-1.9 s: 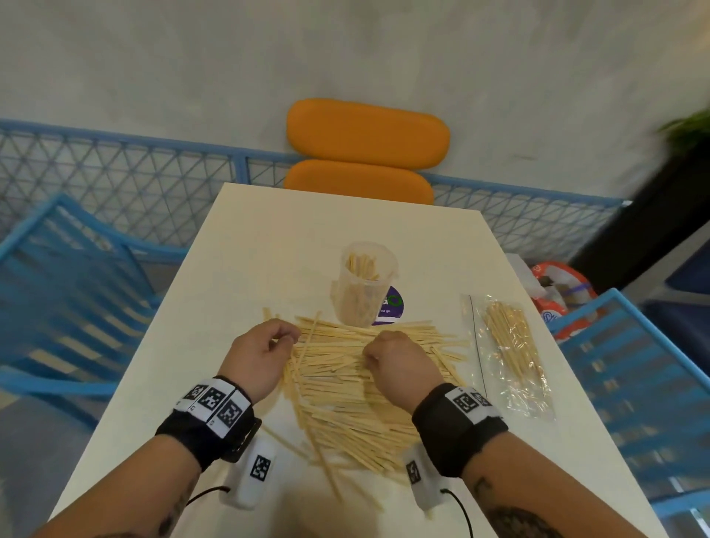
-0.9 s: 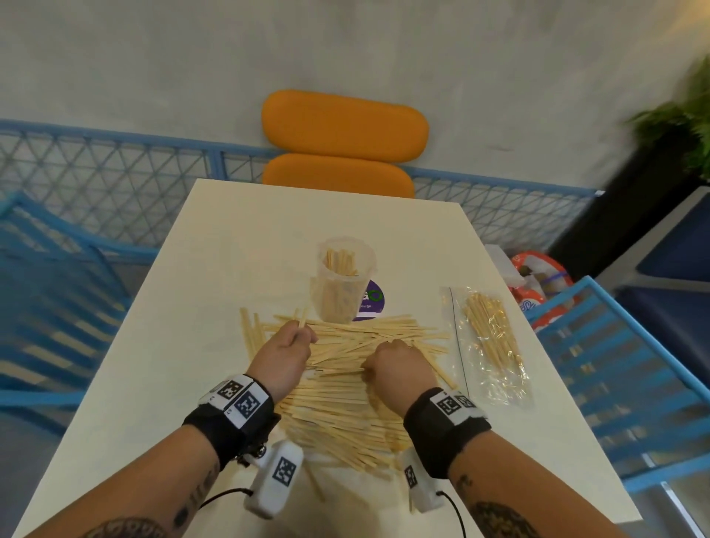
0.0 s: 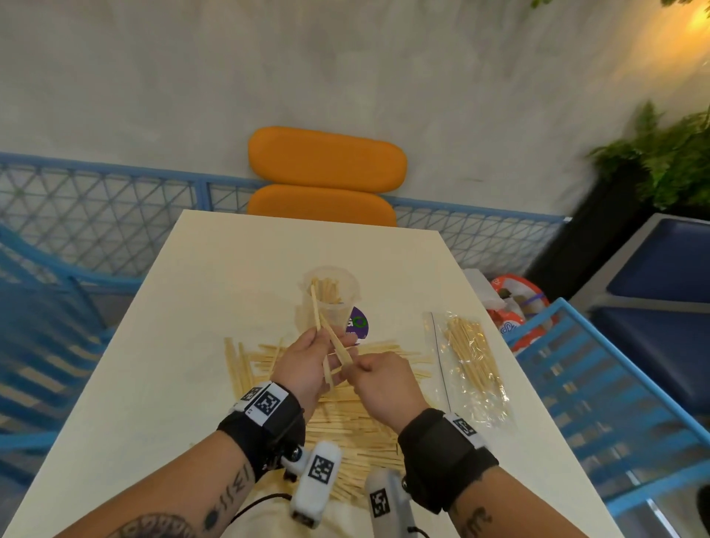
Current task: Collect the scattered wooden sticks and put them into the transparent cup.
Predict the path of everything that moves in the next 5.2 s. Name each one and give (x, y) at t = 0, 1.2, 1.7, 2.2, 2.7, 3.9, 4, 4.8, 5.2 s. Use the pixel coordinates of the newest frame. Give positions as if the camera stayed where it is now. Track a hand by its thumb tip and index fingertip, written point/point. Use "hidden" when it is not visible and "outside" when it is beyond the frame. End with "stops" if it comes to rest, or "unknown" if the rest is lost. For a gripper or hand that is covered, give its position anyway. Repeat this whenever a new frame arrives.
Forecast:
bunch of wooden sticks: (323, 338) (345, 329) (340, 366) (338, 313) (347, 317) (347, 296) (325, 263) hidden hidden
left hand: (322, 333)/(343, 335) (351, 336)/(355, 345) (358, 323)/(370, 323) (299, 253)/(337, 280) (335, 273)/(353, 290) (342, 283)/(355, 260) (318, 248)/(328, 223) (336, 286)/(349, 297) (327, 283)/(341, 285)
right hand: (346, 365)/(347, 384) (366, 253)/(373, 230) (341, 297)/(331, 276) (346, 374)/(341, 379) (353, 354)/(345, 362) (354, 334)/(356, 318) (358, 326)/(363, 306) (359, 329)/(358, 312) (397, 375)/(386, 360)

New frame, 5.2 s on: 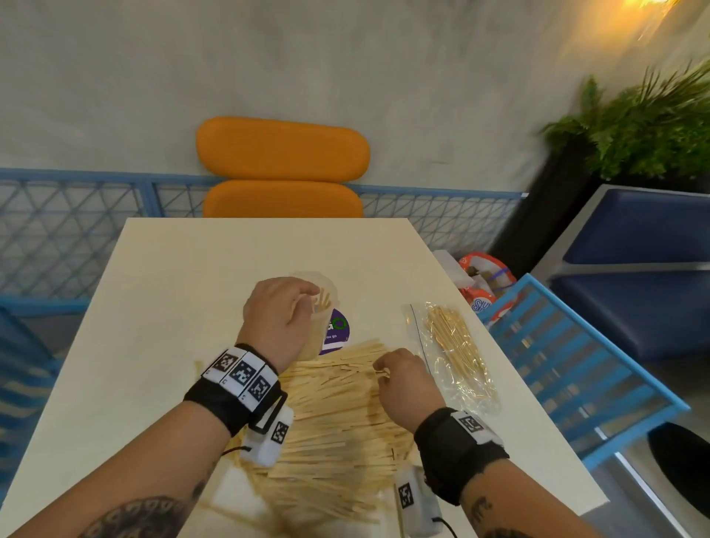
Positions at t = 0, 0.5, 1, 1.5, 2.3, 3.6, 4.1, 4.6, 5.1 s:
bunch of wooden sticks: hidden hidden hidden (361, 346) (352, 375) (370, 372) (340, 368) (372, 351) (321, 364)
left hand: (303, 294)/(319, 294) (338, 371)/(348, 368) (334, 380)/(344, 379) (326, 364)/(336, 364) (352, 398)/(363, 390) (363, 389)/(377, 394) (341, 377)/(349, 389) (368, 349)/(380, 358) (324, 364)/(333, 378)
right hand: (385, 378)/(373, 364) (393, 366)/(382, 353) (373, 357)/(364, 359) (388, 352)/(378, 349) (387, 447)/(409, 452) (387, 372)/(389, 379) (408, 384)/(404, 387) (376, 338)/(380, 340) (350, 405)/(349, 393)

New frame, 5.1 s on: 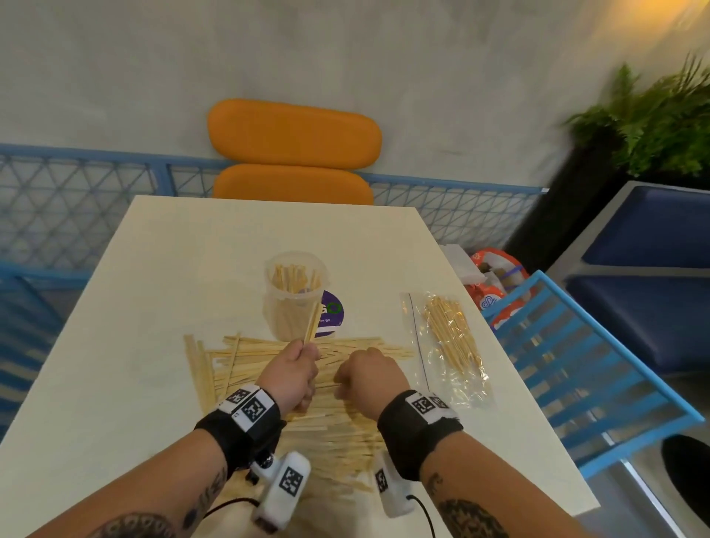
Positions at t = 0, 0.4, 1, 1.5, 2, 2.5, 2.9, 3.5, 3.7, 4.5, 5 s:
bunch of wooden sticks: (307, 344) (302, 334) (323, 335) (338, 372) (300, 315) (314, 305) (303, 268) (292, 261) hidden hidden hidden
left hand: (310, 344)/(319, 359) (301, 340)/(313, 354) (324, 333)/(342, 338) (352, 354)/(360, 367) (297, 291)/(311, 293) (309, 298)/(302, 266) (302, 252)/(296, 201) (286, 240)/(293, 219) (298, 270)/(312, 275) (184, 320)/(203, 314) (204, 379)/(219, 359)
right hand: (336, 387)/(336, 375) (365, 359)/(364, 363) (325, 353)/(332, 354) (343, 319)/(334, 312) (319, 342)/(302, 359) (332, 335)/(326, 356) (319, 287)/(301, 302) (339, 279)/(331, 269) (335, 281)/(327, 269) (266, 353)/(261, 345) (244, 355)/(244, 347)

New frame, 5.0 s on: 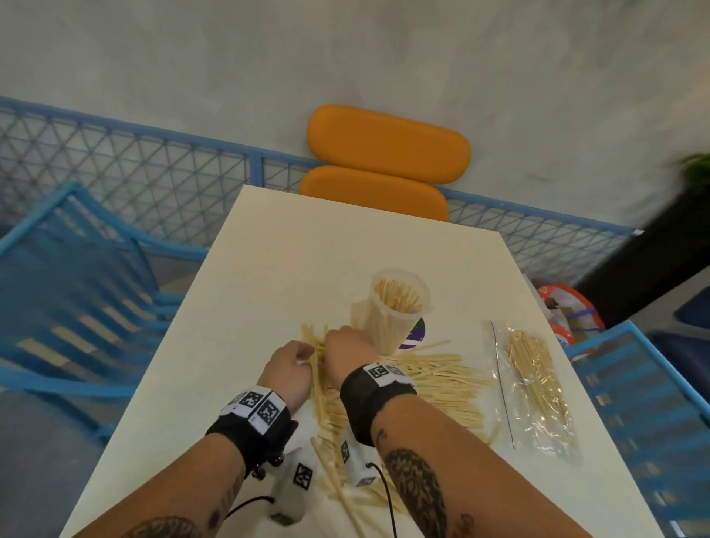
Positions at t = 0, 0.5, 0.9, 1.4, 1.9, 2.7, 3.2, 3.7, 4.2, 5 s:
bunch of wooden sticks: (316, 377) (323, 378) (365, 369) (431, 355) (423, 393) (273, 369) (320, 367) (395, 306) (432, 327) (429, 284)
left hand: (300, 368)/(312, 352) (308, 367)/(321, 350) (313, 358)/(324, 343) (442, 383)/(443, 360) (437, 388)/(446, 393) (281, 361)/(286, 367) (323, 342)/(338, 348) (396, 294)/(414, 302) (442, 318)/(446, 331) (433, 261)/(453, 246)
right hand: (335, 352)/(333, 344) (343, 356)/(341, 352) (372, 350)/(362, 349) (433, 348)/(429, 343) (449, 341)/(445, 326) (320, 373)/(324, 370) (348, 349)/(345, 360) (444, 344)/(421, 357) (459, 337)/(417, 342) (427, 311)/(413, 327)

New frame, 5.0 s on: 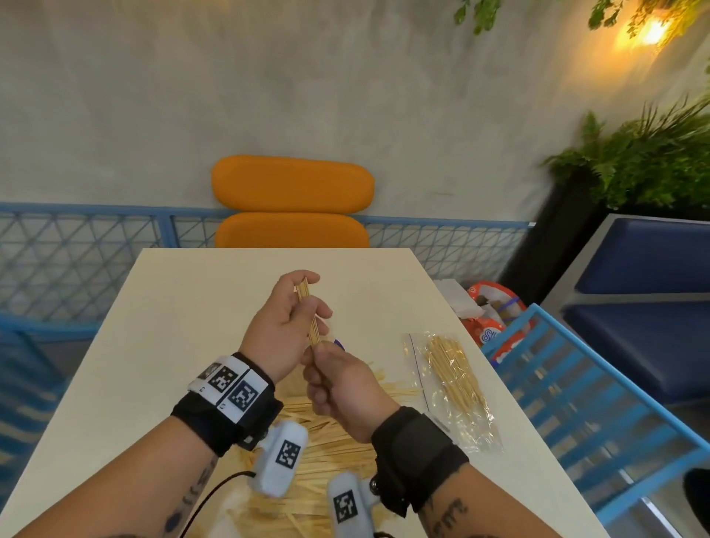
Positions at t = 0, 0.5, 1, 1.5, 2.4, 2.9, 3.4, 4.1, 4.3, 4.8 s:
bunch of wooden sticks: (311, 318) (288, 296) (294, 294) hidden hidden hidden hidden hidden hidden hidden
bunch of wooden sticks: hidden hidden hidden hidden hidden hidden (369, 386) (360, 387) (356, 396) (347, 402)
left hand: (309, 296)/(321, 279) (275, 267)/(288, 248) (281, 270)/(289, 254) (300, 326)/(310, 335) (270, 406)/(281, 404) (282, 407)/(295, 406) (344, 400)/(345, 385) (359, 403)/(358, 415) (359, 414)/(357, 430) (351, 410)/(347, 424)
right hand: (317, 345)/(305, 363) (360, 318)/(346, 318) (345, 326)/(332, 326) (334, 334)/(331, 321) (361, 396)/(345, 386) (377, 385)/(365, 387) (366, 362)/(365, 372) (380, 336)/(376, 333) (378, 345)/(362, 335) (373, 340)/(357, 343)

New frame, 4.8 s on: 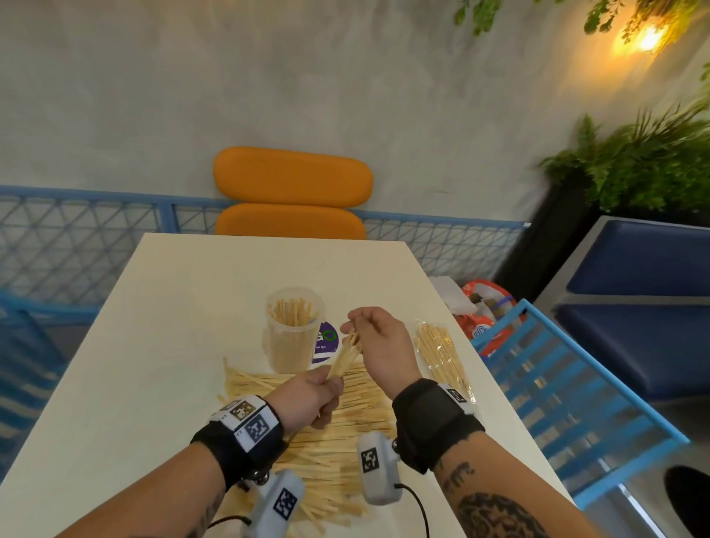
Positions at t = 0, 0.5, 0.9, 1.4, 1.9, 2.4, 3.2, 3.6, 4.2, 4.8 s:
bunch of wooden sticks: (336, 373) (326, 337) (326, 336) (324, 344) (315, 300) (290, 297) hidden hidden hidden hidden
left hand: (339, 382)/(336, 393) (336, 334)/(341, 342) (335, 327)/(344, 335) (316, 323)/(309, 282) (308, 281)/(318, 266) (283, 276)/(292, 263) (298, 318)/(310, 307) (236, 328)/(251, 310) (240, 409)/(241, 381) (245, 382)/(246, 366)
right hand: (362, 317)/(347, 319) (376, 328)/(356, 329) (361, 330)/(320, 350) (338, 376)/(330, 392) (334, 320)/(316, 320) (322, 328)/(330, 296) (327, 340)/(334, 300) (307, 374)/(303, 366) (271, 391)/(268, 384) (313, 372)/(307, 378)

